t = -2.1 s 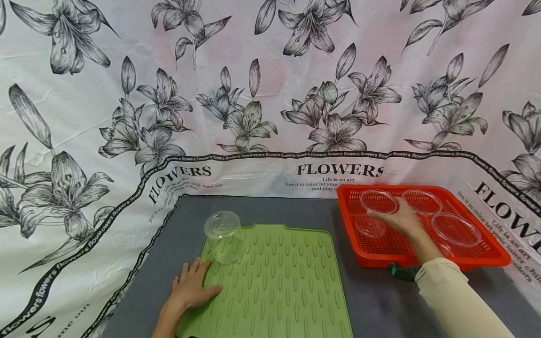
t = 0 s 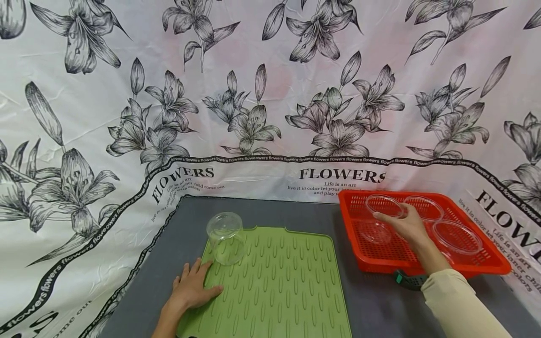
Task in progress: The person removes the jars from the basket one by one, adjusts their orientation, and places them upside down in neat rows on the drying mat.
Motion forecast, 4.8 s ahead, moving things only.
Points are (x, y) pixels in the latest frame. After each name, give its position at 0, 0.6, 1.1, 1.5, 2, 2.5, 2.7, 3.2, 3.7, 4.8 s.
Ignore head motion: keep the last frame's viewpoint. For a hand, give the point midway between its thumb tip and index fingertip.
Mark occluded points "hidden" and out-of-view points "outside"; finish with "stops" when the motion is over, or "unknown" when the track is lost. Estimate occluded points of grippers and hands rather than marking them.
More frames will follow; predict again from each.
clear plastic jar: (381, 219) (382, 218) (383, 217) (382, 215) (376, 213) (375, 214) (375, 214) (377, 215) (362, 217) (331, 246)

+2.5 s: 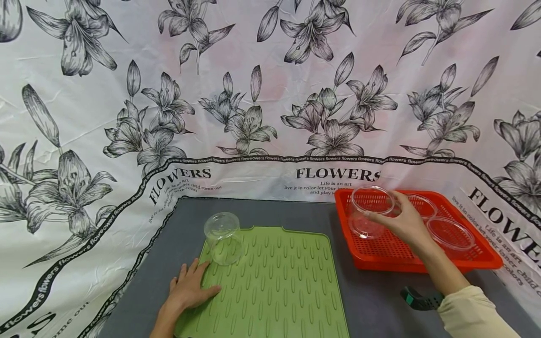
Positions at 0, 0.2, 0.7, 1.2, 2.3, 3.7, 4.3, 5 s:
clear plastic jar: (369, 212) (370, 212) (372, 213) (357, 214) (326, 243) (310, 256) (309, 257) (301, 248)
left hand: (221, 271) (221, 271) (212, 263) (206, 233) (284, 239) (311, 252) (310, 254) (297, 240)
right hand: (381, 199) (381, 199) (383, 200) (370, 202) (334, 235) (317, 253) (316, 255) (322, 248)

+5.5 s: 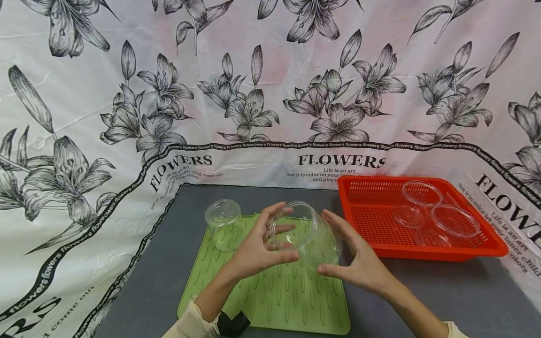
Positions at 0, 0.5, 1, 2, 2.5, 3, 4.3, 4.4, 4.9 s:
clear plastic jar: (303, 235) (306, 237) (306, 239) (305, 248) (306, 250) (305, 245) stops
left hand: (295, 225) (296, 227) (294, 227) (307, 237) (307, 241) (297, 235) (282, 229) stops
right hand: (325, 238) (321, 240) (320, 241) (315, 250) (316, 252) (324, 246) (326, 241) stops

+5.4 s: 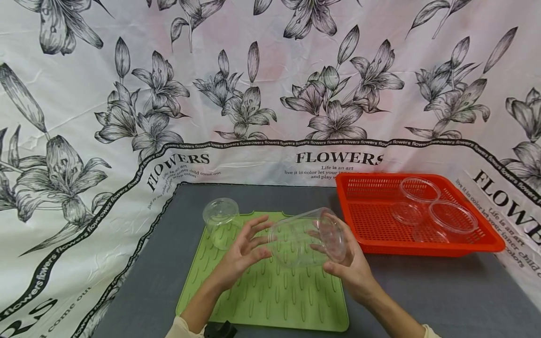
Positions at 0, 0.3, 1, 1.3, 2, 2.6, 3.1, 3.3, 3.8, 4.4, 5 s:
clear plastic jar: (308, 238) (309, 239) (300, 234) (298, 232) (292, 229) (284, 227) (280, 226) (277, 225) (270, 225) (266, 225) (264, 225)
left hand: (272, 230) (260, 238) (233, 260) (217, 254) stops
right hand: (326, 234) (325, 236) (314, 231) (312, 228) (304, 223) (295, 221) (288, 220) (285, 219) (278, 218) (275, 217) (273, 216)

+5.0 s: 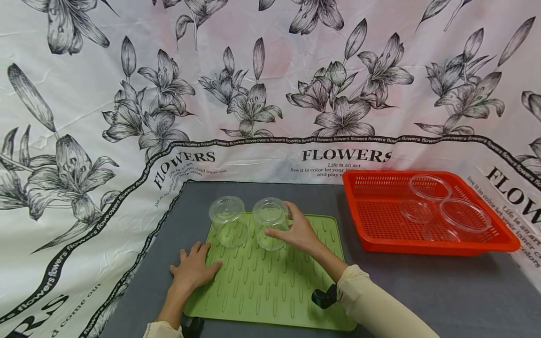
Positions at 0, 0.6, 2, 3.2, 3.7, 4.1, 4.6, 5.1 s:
right hand: (279, 214) (285, 217) (306, 217) (350, 208) (370, 212) (392, 214) (431, 209) (464, 210)

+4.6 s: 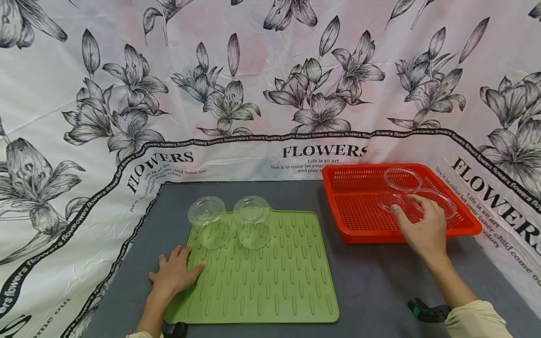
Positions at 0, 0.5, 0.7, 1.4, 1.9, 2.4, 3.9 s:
clear plastic jar: (425, 213) (425, 213) (425, 213) (425, 213) (425, 211) (428, 207) (434, 202)
right hand: (403, 200) (432, 200) (438, 203) (442, 206) (441, 202) (442, 197) (450, 191)

